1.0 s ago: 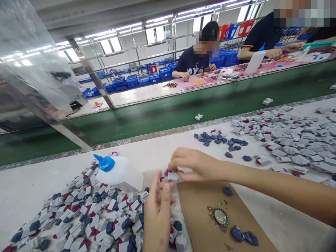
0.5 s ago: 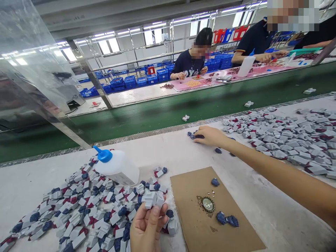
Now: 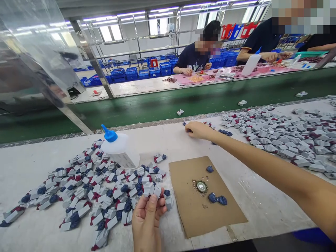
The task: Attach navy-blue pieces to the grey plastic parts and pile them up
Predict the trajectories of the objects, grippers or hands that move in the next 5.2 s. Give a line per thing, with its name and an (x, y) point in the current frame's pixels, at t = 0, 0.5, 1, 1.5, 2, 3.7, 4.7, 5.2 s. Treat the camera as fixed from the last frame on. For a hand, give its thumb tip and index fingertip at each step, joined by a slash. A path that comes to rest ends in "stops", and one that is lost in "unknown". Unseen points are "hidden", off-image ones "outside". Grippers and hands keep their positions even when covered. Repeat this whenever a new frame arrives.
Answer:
grey plastic part: (152, 190) (164, 201) (168, 207) (187, 217) (189, 222) hidden hidden hidden
navy-blue plastic piece: (187, 130) (190, 141) (193, 162) (201, 203) (199, 213) hidden hidden hidden
grey plastic part: (180, 112) (180, 112) (180, 112) (180, 112) (180, 112) (140, 127) (165, 201) (167, 211)
navy-blue plastic piece: hidden hidden hidden hidden hidden hidden (196, 137) (200, 143)
left hand: (159, 194)/(155, 197) (171, 205)/(170, 203) (173, 212)/(172, 207) (197, 221)/(190, 214) (197, 225)/(192, 220) unknown
right hand: (191, 132)/(186, 132) (206, 190)/(198, 189) (205, 187)/(204, 192) (202, 206)/(197, 196) (204, 219)/(198, 212) (140, 133)/(137, 124) (200, 138)/(194, 138) (198, 142)/(200, 144)

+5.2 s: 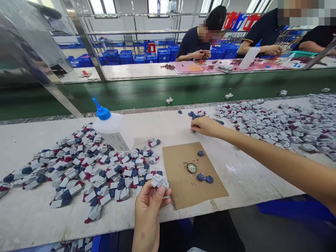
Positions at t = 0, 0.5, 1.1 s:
navy-blue plastic piece: (193, 130) (199, 138) hidden
right hand: (192, 129)/(193, 131) (198, 140)/(196, 139) (198, 167)/(192, 167)

